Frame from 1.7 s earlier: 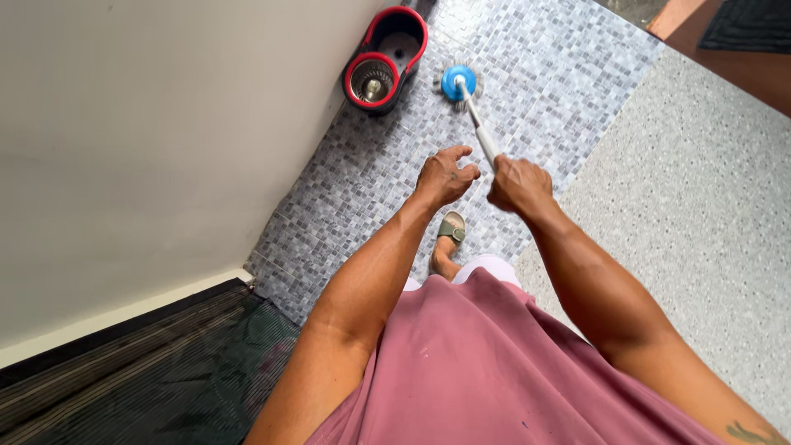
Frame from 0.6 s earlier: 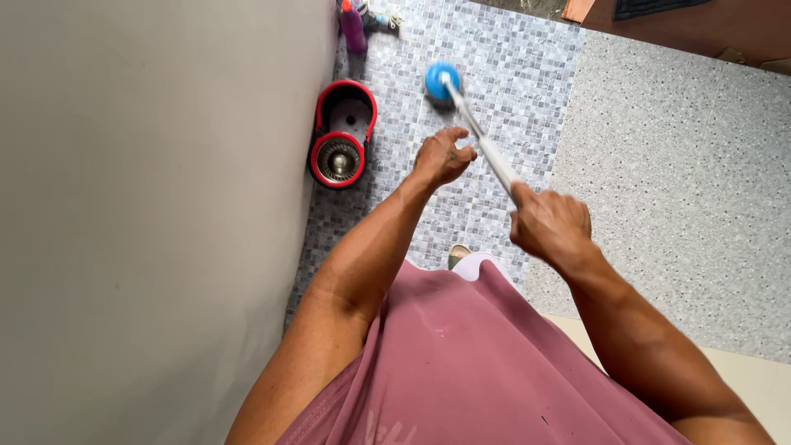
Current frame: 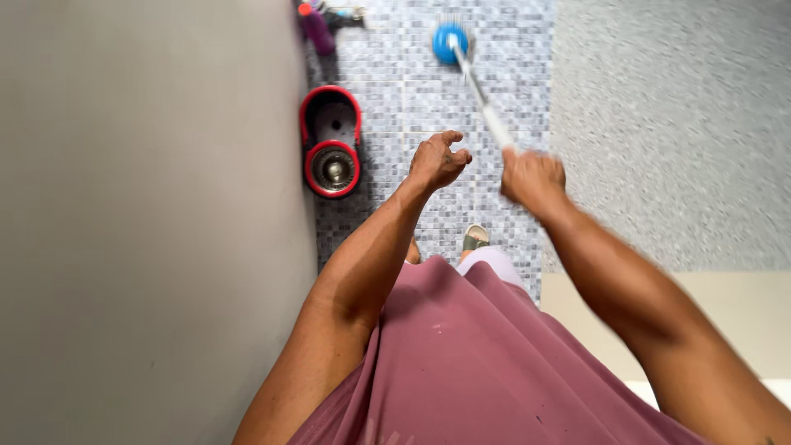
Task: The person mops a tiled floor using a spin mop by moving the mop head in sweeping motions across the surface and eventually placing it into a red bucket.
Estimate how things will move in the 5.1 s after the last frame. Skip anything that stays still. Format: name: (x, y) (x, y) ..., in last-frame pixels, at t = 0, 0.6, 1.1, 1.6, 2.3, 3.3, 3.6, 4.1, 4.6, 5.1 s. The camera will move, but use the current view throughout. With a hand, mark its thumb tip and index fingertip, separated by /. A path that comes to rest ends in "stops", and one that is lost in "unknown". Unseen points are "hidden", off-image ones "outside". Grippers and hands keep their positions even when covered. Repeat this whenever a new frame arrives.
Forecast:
spin mop with blue head and white handle: (473, 87) (533, 118) (577, 196) (608, 260) (670, 158) outside (754, 103) (751, 39) (744, 53) (727, 143)
left hand: (468, 154)/(459, 134) (510, 196)/(504, 177) (547, 253)/(543, 233) (575, 284)/(577, 260) (632, 190)/(635, 172) (730, 158)/(718, 144) (722, 138)/(718, 124) (689, 105)/(680, 92) (683, 112)/(678, 100) (691, 176)/(691, 161)
right hand: (511, 163)/(513, 163) (547, 213)/(549, 199) (572, 285)/(575, 273) (588, 344)/(597, 330) (642, 251)/(645, 237) (752, 171)/(752, 170) (741, 202)/(741, 177) (712, 121)/(715, 114) (708, 138)/(714, 132) (673, 214)/(668, 214)

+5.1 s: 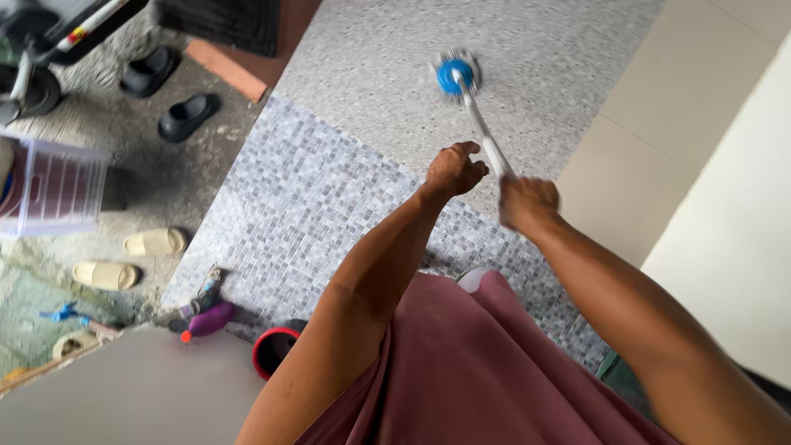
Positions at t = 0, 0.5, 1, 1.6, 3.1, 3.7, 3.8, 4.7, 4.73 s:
spin mop with blue head and white handle: (477, 117) (530, 216) (580, 201) (613, 74) outside outside outside outside outside
left hand: (486, 166)/(476, 147) (528, 228)/(519, 207) (551, 235)/(540, 212) (576, 132)/(571, 113) (744, 44)/(728, 32) outside outside outside outside
right hand: (511, 200)/(511, 195) (556, 313)/(553, 284) (594, 285)/(596, 256) (602, 168)/(605, 158) (751, 86)/(748, 81) (778, 35)/(778, 33) (788, 27)/(788, 25) outside outside

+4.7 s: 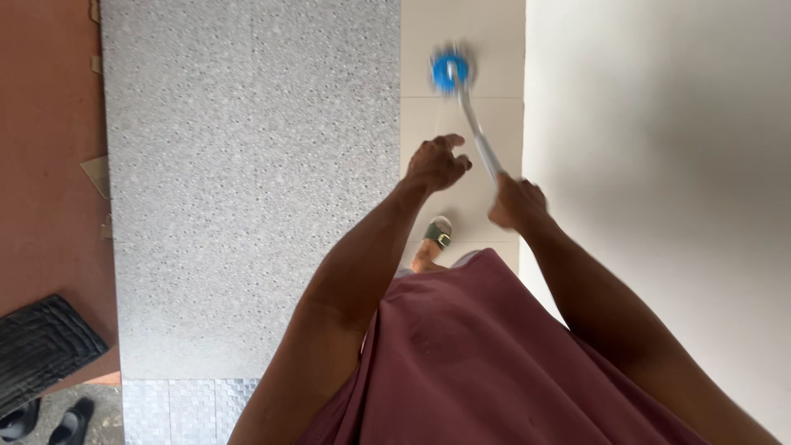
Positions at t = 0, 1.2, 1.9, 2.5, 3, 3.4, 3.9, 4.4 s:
spin mop with blue head and white handle: (471, 117) outside outside outside outside outside outside outside
left hand: (464, 163)/(458, 142) outside outside outside outside outside outside outside
right hand: (506, 207)/(508, 185) (504, 12)/outside outside outside outside outside outside outside

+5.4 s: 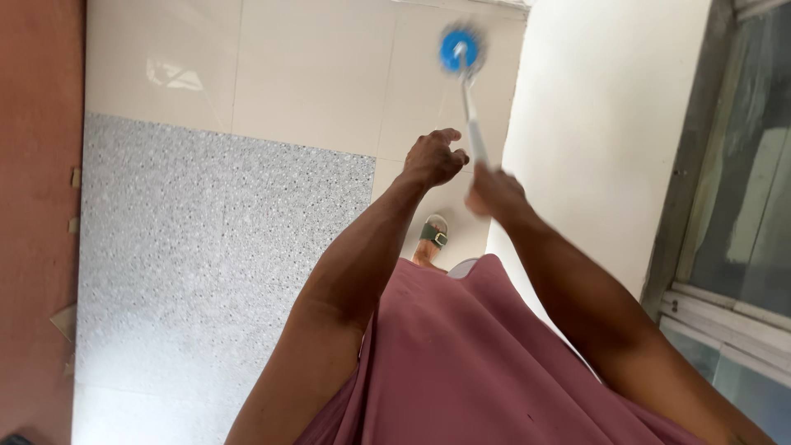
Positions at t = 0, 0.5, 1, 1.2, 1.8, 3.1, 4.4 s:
spin mop with blue head and white handle: (470, 104) (389, 76) (317, 49) (306, 47) outside (222, 39) (66, 7)
left hand: (462, 154)/(456, 136) (410, 145)/(398, 129) (355, 99)/(346, 86) (331, 85)/(323, 73) (289, 34)/(276, 28) (249, 38)/(238, 44) (147, 28)/(128, 18)
right hand: (478, 193)/(485, 169) (445, 147)/(435, 127) (395, 111)/(384, 89) (404, 95)/(395, 75) (322, 9)/outside (321, 9)/(300, 5) outside

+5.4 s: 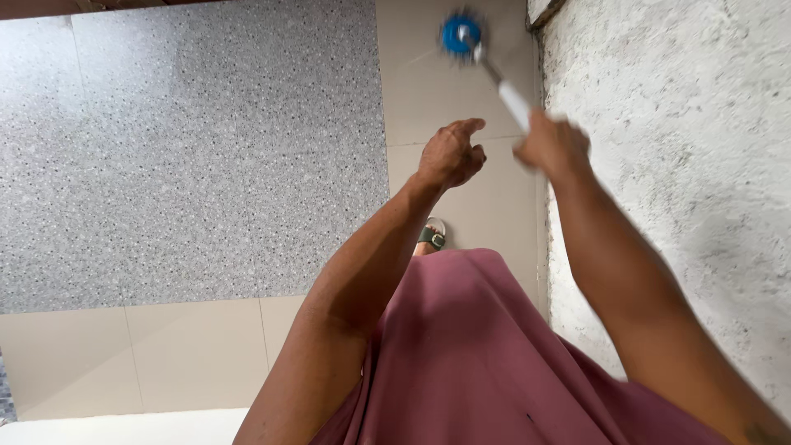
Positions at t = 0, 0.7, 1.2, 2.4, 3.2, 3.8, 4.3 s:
spin mop with blue head and white handle: (492, 74) (381, 149) (365, 170) (325, 137) (276, 187) (221, 202) (182, 210)
left hand: (474, 150)/(478, 122) (390, 184)/(390, 157) (369, 182)/(369, 152) (338, 174)/(327, 152) (318, 176)/(303, 159) (266, 214)/(254, 195) (227, 219)/(214, 199)
right hand: (530, 148)/(537, 125) (440, 216)/(438, 195) (414, 230)/(417, 210) (402, 180)/(395, 165) (389, 200)/(374, 186) (294, 207)/(284, 192) (265, 212)/(255, 197)

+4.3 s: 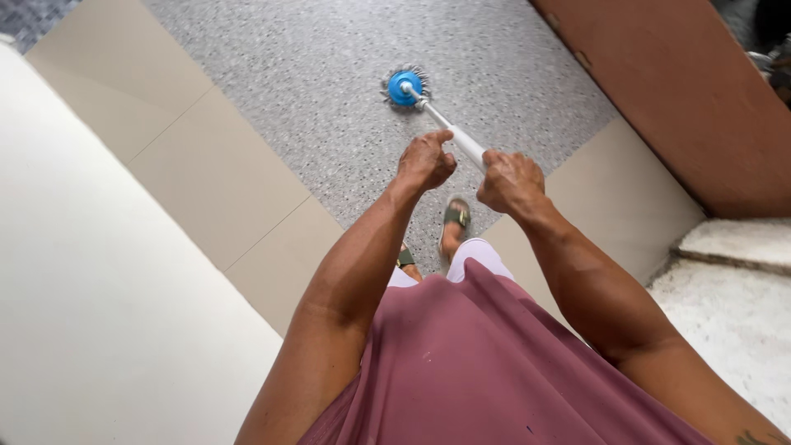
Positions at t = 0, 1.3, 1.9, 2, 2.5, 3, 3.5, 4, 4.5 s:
spin mop with blue head and white handle: (439, 119) outside outside outside outside outside outside outside outside
left hand: (446, 155)/(448, 132) outside outside outside outside outside outside outside outside
right hand: (490, 186)/(488, 168) outside outside outside outside outside outside outside outside

